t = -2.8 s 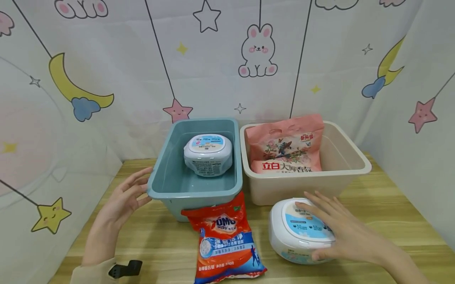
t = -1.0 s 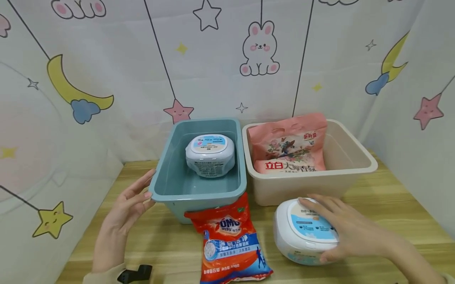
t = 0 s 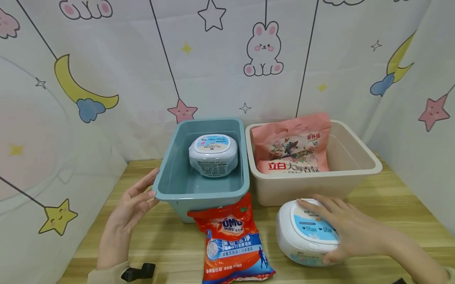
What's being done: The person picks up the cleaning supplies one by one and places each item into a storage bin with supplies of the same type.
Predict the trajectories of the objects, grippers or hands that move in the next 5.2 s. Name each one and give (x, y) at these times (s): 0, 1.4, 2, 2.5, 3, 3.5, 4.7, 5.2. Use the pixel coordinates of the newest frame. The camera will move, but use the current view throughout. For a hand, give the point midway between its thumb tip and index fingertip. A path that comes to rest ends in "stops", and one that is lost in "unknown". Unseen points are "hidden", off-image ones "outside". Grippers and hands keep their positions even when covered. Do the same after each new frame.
white laundry pod tub with blue label: (315, 233) (315, 232) (315, 231) (317, 230) (317, 227) (317, 224) (319, 210) (315, 208)
right hand: (302, 228) (301, 227) (301, 225) (302, 224) (301, 221) (301, 217) (305, 206) (301, 204)

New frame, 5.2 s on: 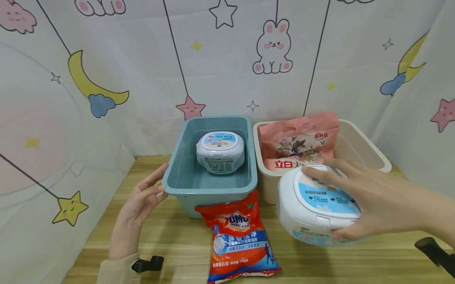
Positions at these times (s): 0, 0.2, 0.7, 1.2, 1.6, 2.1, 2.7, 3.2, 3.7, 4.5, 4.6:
white laundry pod tub with blue label: (324, 205) (322, 203) (317, 196) (308, 188) (298, 183) (285, 177) (267, 166) (258, 162) (247, 157) (231, 152) (229, 152)
right hand: (310, 200) (307, 200) (301, 192) (293, 183) (283, 179) (269, 171) (250, 160) (241, 156) (231, 152) (215, 145) (213, 144)

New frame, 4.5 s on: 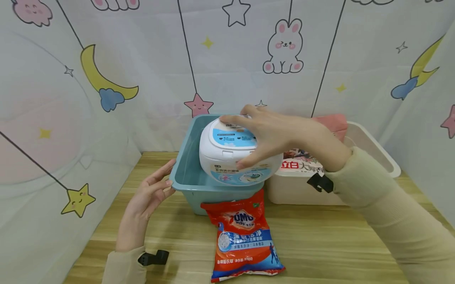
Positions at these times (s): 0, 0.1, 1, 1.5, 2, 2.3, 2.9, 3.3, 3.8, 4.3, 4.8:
white laundry pod tub with blue label: (241, 151) (240, 150) (230, 150) (227, 153) (224, 157) (223, 159) (223, 161) (224, 162) (224, 164) stops
right hand: (225, 143) (224, 142) (213, 142) (209, 145) (207, 150) (206, 152) (206, 154) (207, 157) (208, 159) stops

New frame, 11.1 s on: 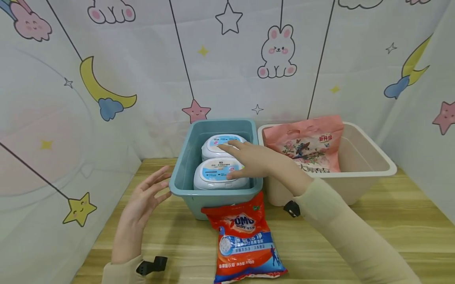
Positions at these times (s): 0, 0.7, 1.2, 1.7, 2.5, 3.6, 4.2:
left hand: (166, 172) (160, 171) (158, 170) (160, 171) (170, 173) (184, 178) (192, 181)
right hand: (219, 161) (231, 164) (244, 163) (256, 166) (276, 169) (296, 174) (307, 175)

